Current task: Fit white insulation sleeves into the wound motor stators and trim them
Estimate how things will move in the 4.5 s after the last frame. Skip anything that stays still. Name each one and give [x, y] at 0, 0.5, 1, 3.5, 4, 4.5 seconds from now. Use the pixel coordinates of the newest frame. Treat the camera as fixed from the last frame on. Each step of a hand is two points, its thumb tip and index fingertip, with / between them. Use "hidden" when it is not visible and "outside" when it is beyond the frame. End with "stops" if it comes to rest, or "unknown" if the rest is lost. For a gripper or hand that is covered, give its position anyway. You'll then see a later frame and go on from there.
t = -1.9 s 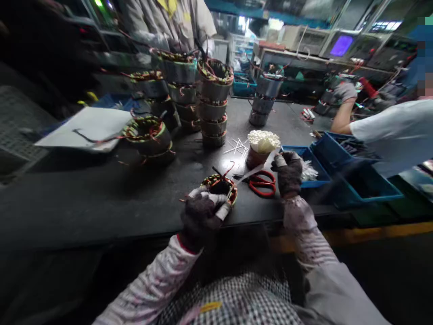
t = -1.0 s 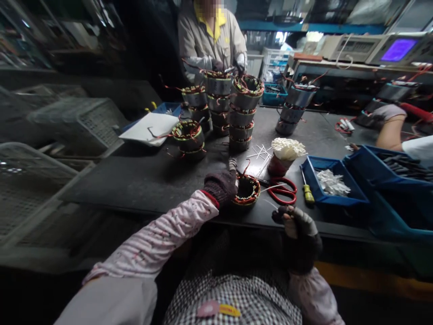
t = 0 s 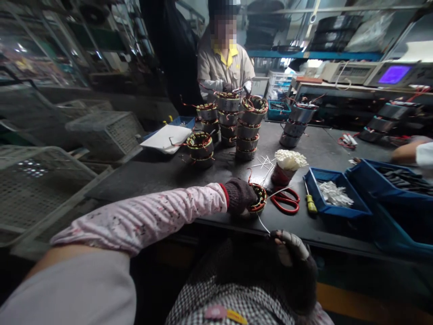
white insulation sleeve: [264, 226] [259, 226] [254, 226] hidden [259, 246] [266, 248]
left hand: [246, 216]/[249, 205] [249, 206]/[255, 204] [249, 201]/[256, 198] [249, 201]/[253, 192] stops

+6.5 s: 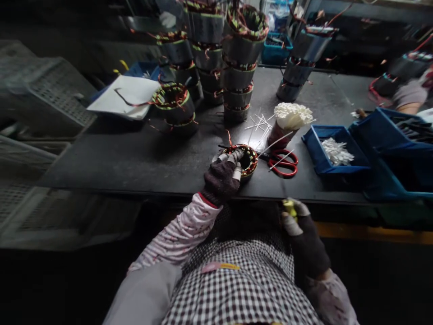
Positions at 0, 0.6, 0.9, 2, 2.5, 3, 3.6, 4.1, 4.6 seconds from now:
yellow-handled screwdriver: [288, 204] [262, 208] [259, 205] [304, 158] [308, 171] stops
white insulation sleeve: [280, 161] [280, 161] [280, 161] [280, 161] [279, 156] [248, 189] [247, 185] [247, 183] [247, 171]
left hand: [238, 165]/[242, 152] [239, 166]/[243, 153] [239, 166]/[243, 155] [236, 167]/[240, 157] [237, 167]/[241, 157] [237, 168]/[241, 155] [238, 169]/[241, 162] [240, 172]/[243, 158] [242, 175]/[246, 170]
right hand: [279, 216]/[278, 203] [260, 216]/[260, 197] [257, 209]/[255, 195] [296, 168]/[293, 163] [278, 176]/[272, 171] [258, 206]/[253, 200] unknown

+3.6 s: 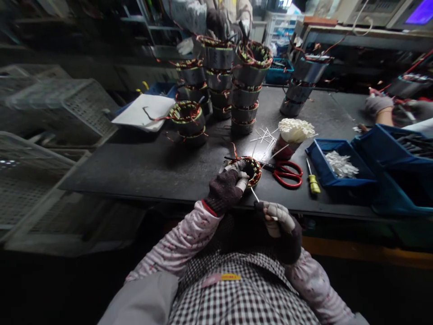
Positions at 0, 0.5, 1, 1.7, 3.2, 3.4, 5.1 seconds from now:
white insulation sleeve: [254, 193] [253, 190] [254, 179] hidden hidden hidden hidden
left hand: [244, 178]/[247, 171] [246, 180]/[249, 167] [248, 184]/[253, 179] [248, 185]/[253, 180] [257, 183]/[256, 185] [247, 184]/[250, 177] [261, 199]/[259, 178]

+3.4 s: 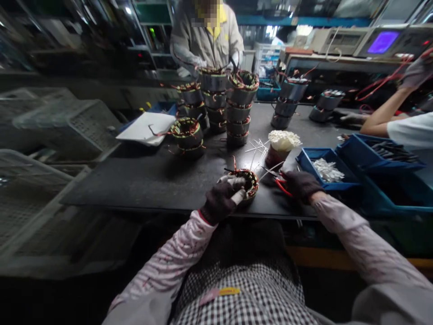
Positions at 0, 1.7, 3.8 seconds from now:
wound motor stator: [243, 185] [240, 183] [241, 148]
wound motor stator: [187, 133] [187, 133] [230, 177]
red-handled scissors: [281, 182] [273, 183] [271, 181]
left hand: [242, 191]/[244, 185] [255, 205]/[253, 186] [237, 185]/[238, 174]
right hand: [276, 176]/[283, 182] [273, 186]/[277, 181] [273, 184]/[272, 177]

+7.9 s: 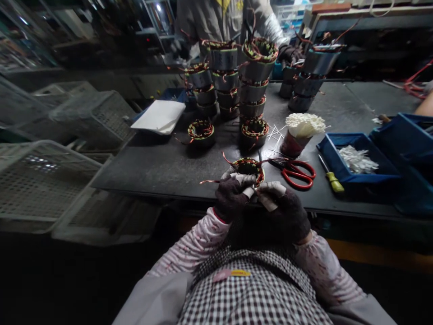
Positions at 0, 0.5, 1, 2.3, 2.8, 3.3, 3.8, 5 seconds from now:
white insulation sleeve: [256, 190] [259, 190] [262, 191] hidden hidden [263, 147] hidden hidden
white insulation sleeve: hidden hidden hidden hidden [265, 196] [267, 193] [259, 180] hidden
left hand: [254, 185]/[256, 182] [255, 185]/[258, 183] [259, 190]/[258, 185] [250, 191]/[251, 189] [248, 175]/[250, 166] [248, 173]/[248, 164] [253, 176]/[256, 173] [256, 181]/[256, 173]
right hand: [258, 192]/[255, 189] [258, 189]/[253, 187] [262, 184]/[262, 182] [327, 123]/[330, 125] [279, 213]/[277, 208] [278, 211]/[276, 205] [261, 182]/[262, 180] unknown

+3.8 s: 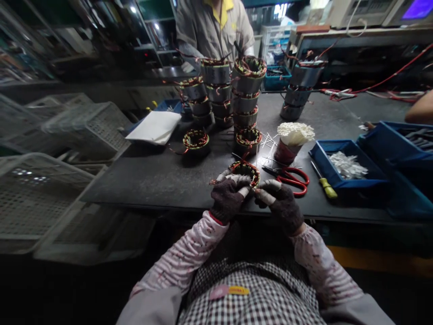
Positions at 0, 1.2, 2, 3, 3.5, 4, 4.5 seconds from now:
white insulation sleeve: [254, 189] hidden hidden [249, 153] stops
white insulation sleeve: hidden hidden hidden [263, 206] [252, 202] [249, 209] [247, 216]
left hand: [248, 184]/[251, 181] [251, 190]/[250, 181] [257, 188]/[254, 181] [247, 186]/[253, 182] [241, 183]/[244, 172] [241, 186]/[243, 181] [241, 185]/[243, 180]

